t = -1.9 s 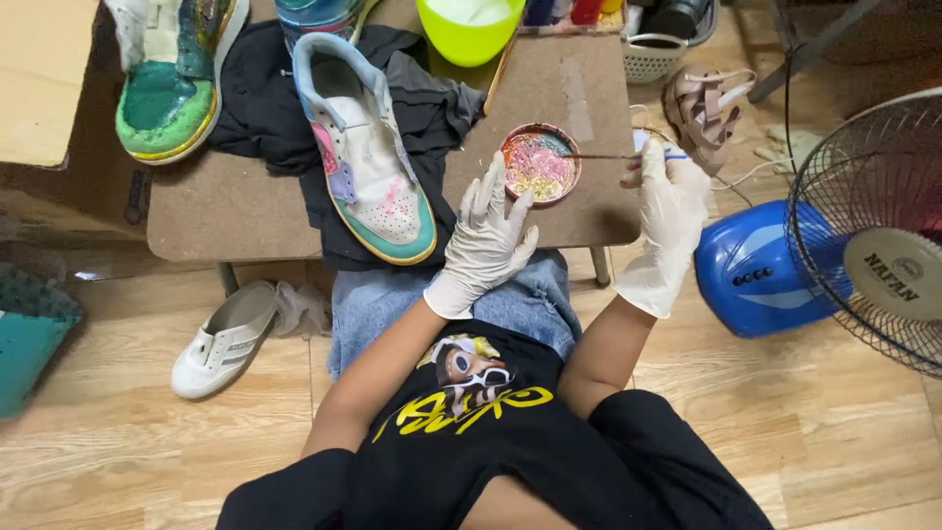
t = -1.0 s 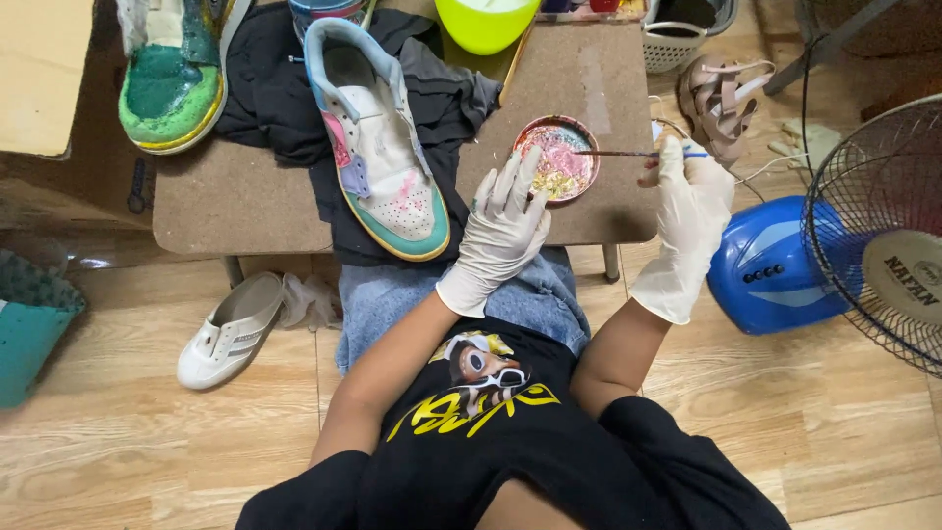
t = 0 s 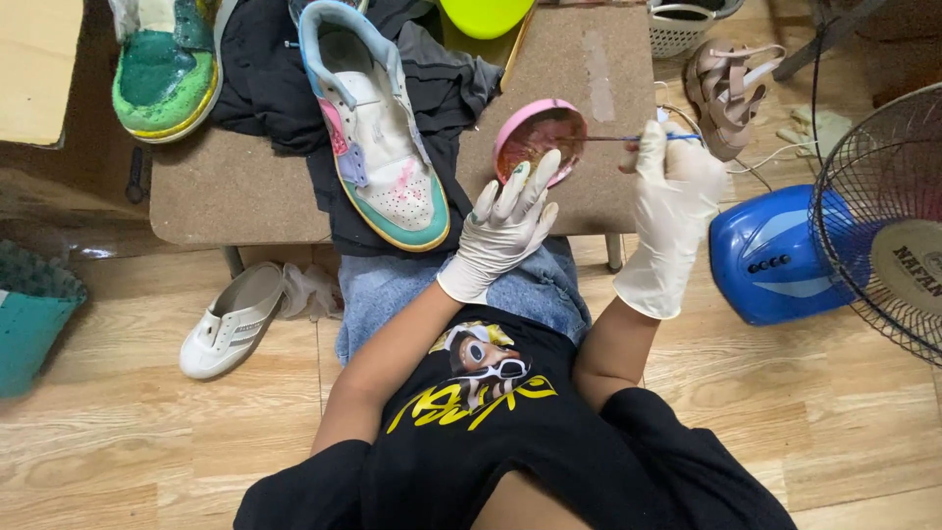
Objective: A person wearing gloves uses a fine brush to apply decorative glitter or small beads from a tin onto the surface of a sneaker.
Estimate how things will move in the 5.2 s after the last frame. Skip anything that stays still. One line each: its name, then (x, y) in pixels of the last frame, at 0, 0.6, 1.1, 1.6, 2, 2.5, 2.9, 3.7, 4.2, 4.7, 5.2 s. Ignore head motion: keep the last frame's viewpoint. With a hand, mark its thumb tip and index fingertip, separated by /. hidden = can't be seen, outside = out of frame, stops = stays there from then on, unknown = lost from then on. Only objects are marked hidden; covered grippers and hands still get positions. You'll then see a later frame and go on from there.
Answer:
fine paintbrush with blue handle: (630, 138) (584, 134) (626, 130) (662, 132) (688, 141) (689, 142) (668, 141) (678, 155) (714, 219) (675, 233) (681, 235)
round pink paint tin: (540, 144) (531, 141) (550, 140) (567, 142) (582, 156) (574, 161) (577, 169) stops
left hand: (556, 206)/(544, 185) (547, 194)/(541, 176) (542, 190)/(537, 183) (545, 192)/(541, 183) (545, 193)/(543, 183) (549, 207)/(550, 168) (560, 210)/(550, 207) (510, 196)/(524, 203) (500, 202)/(516, 204) (492, 210)/(514, 195) (511, 224)/(519, 195)
right hand: (653, 121)/(631, 154) (603, 119)/(599, 153) (658, 113)/(627, 148) (706, 118)/(663, 145) (745, 123)/(701, 135) (746, 121)/(695, 136) (721, 116)/(672, 137) (728, 129)/(683, 143) (700, 205)/(696, 189) (721, 226)/(709, 230) (721, 220)/(710, 221)

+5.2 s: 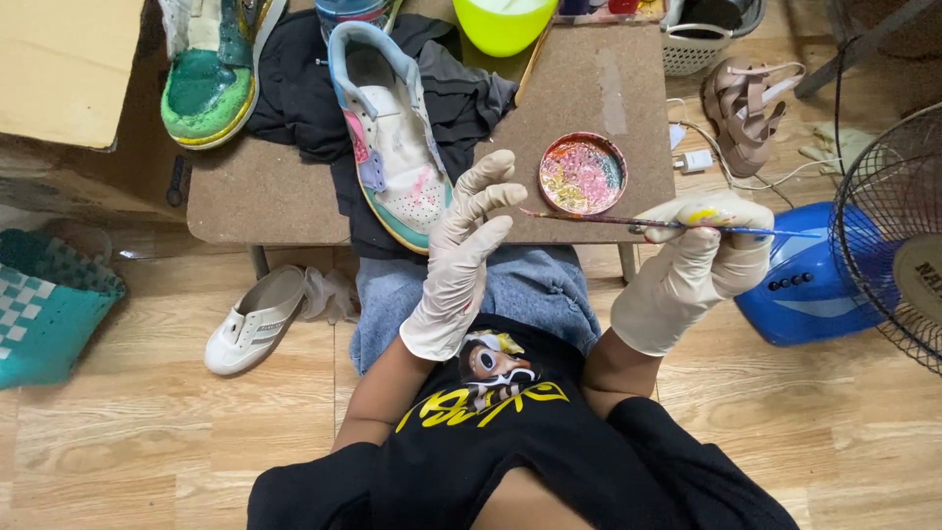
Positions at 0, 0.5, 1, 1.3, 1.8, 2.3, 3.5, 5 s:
fine paintbrush with blue handle: (670, 225) (667, 226) (651, 221) (660, 216) (682, 133) (630, 147) (616, 146) (616, 146)
left hand: (510, 219)/(519, 192) (526, 226)/(524, 209) (508, 221)/(508, 202) (509, 218)/(509, 208) (448, 196)/(451, 210) (381, 203)/(415, 244) (450, 220)/(498, 189) (409, 269)/(429, 155)
right hand: (715, 216)/(706, 219) (707, 223)/(701, 217) (696, 213)/(690, 209) (705, 209)/(697, 208) (702, 125)/(694, 122) (654, 128)/(646, 138) (474, 222)/(486, 236) (489, 215)/(480, 224)

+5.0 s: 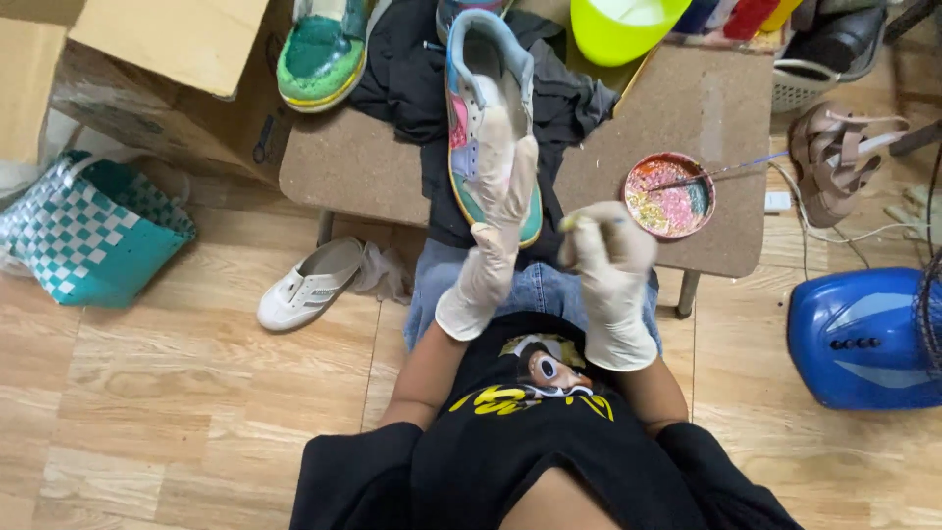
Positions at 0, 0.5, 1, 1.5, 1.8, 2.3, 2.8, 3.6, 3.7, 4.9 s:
left hand: (506, 252)/(547, 146) (489, 199)/(583, 158) (485, 216)/(550, 154) (505, 181)/(484, 124) (508, 156)/(466, 112) (443, 195)/(504, 144) (368, 185)/(399, 222) (285, 257)/(282, 166) (272, 258)/(369, 188) (668, 251)/(648, 166)
right hand: (578, 216)/(567, 223) (594, 208)/(576, 234) (541, 231)/(543, 235) (565, 201)/(567, 222) (570, 189)/(570, 221) (489, 223)/(502, 233) outside/(880, 335) outside/(941, 335) outside (734, 178)/(718, 173)

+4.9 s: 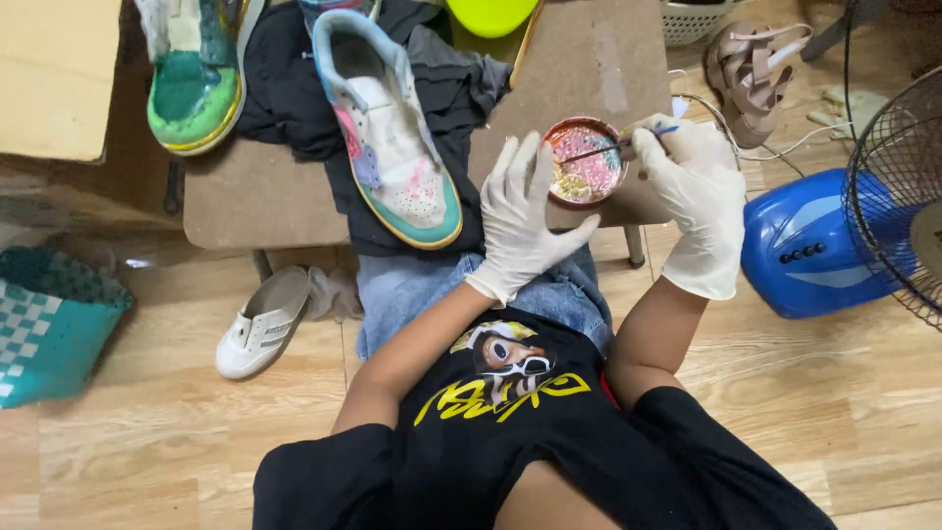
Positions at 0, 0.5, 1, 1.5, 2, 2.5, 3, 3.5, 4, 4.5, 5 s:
fine paintbrush with blue handle: (618, 146) (641, 146) (633, 145) (624, 137) (625, 133) (622, 132) (587, 141) (611, 134) (633, 129) (634, 126) (617, 127)
round pink paint tin: (583, 162) (592, 165) (583, 167) (583, 166) (586, 167) (584, 165) (583, 165) (587, 164) (583, 154) (569, 157) (547, 161)
left hand: (597, 218)/(550, 141) (589, 222)/(530, 127) (590, 220)/(531, 135) (583, 218)/(535, 141) (587, 216)/(536, 141) (584, 215)/(536, 143) (590, 215)/(538, 142) (589, 219)/(540, 144) (560, 208)/(523, 152) (535, 193)/(512, 143) (490, 160)/(544, 149)
right hand: (639, 132)/(623, 131) (667, 135)/(650, 143) (664, 125)/(643, 142) (657, 114)/(637, 137) (656, 103)/(633, 124) (657, 103)/(633, 128) (602, 117)/(593, 137) (634, 110)/(618, 127) (667, 106)/(639, 120) (678, 102)/(654, 114) (655, 102)/(643, 113)

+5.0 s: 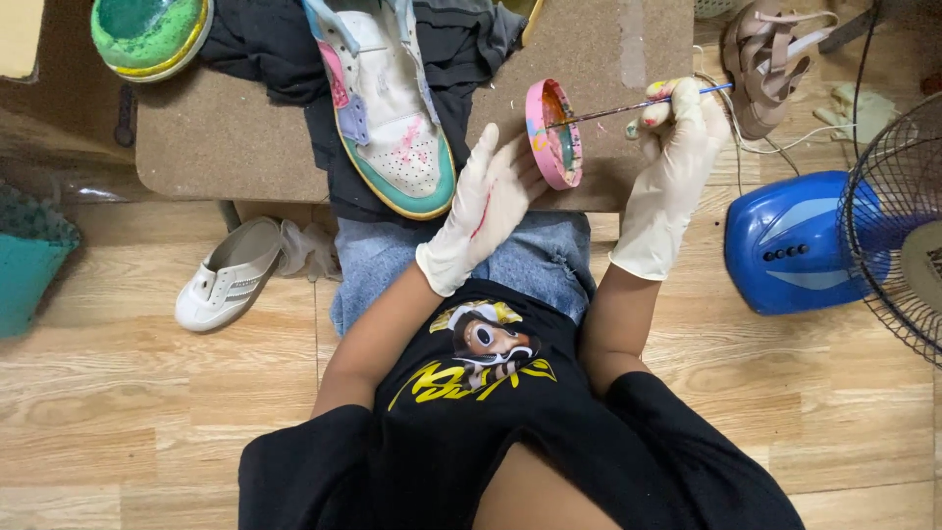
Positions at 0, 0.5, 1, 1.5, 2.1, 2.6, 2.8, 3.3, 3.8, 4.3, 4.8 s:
fine paintbrush with blue handle: (639, 106) (618, 119) (636, 123) (659, 126) (644, 138) (608, 150) (650, 133) (616, 162) (639, 154) (638, 162) (650, 124)
round pink paint tin: (555, 134) (543, 149) (538, 153) (542, 162) (515, 145) (525, 153) (526, 154) (520, 153) (518, 156) (526, 151) (563, 153)
left hand: (492, 126)/(553, 120) (477, 120)/(550, 120) (474, 119)/(539, 116) (476, 136)/(545, 122) (451, 136)/(503, 109) (463, 124)/(514, 114) (462, 128)/(513, 117) (458, 127)/(508, 118) (456, 129)/(506, 118) (471, 125)/(521, 118) (526, 169)/(511, 115)
right hand: (682, 82)/(667, 93) (658, 86)/(635, 108) (690, 91)/(660, 111) (715, 102)/(687, 110) (689, 114)/(660, 127) (645, 116)/(632, 144) (693, 105)/(667, 132) (662, 153)/(635, 152) (687, 159)/(644, 172) (710, 148)/(635, 169) (704, 98)/(665, 114)

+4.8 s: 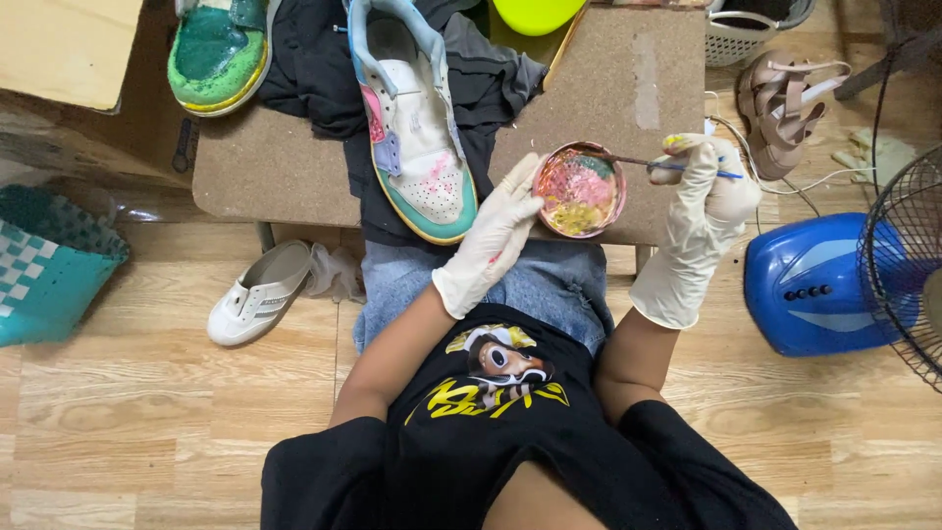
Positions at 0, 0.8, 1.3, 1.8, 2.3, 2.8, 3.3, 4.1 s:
fine paintbrush with blue handle: (662, 165) (586, 178) (509, 183) (529, 158) (550, 167) (531, 169) (554, 147) (551, 169)
round pink paint tin: (580, 190) (545, 202) stops
left hand: (545, 203)/(532, 154) (377, 161)/(348, 116) (336, 150)/(318, 118) (343, 148)/(328, 116) (347, 149)/(344, 124) (355, 150)/(360, 131) (350, 147)/(360, 128) (359, 151)/(358, 132)
right hand: (713, 142)/(676, 156) (584, 181)/(563, 167) (531, 173)/(519, 172) (564, 152)/(546, 150) (579, 156)/(563, 162) (557, 160)/(541, 162) (593, 145)/(577, 143) (553, 159)/(530, 158)

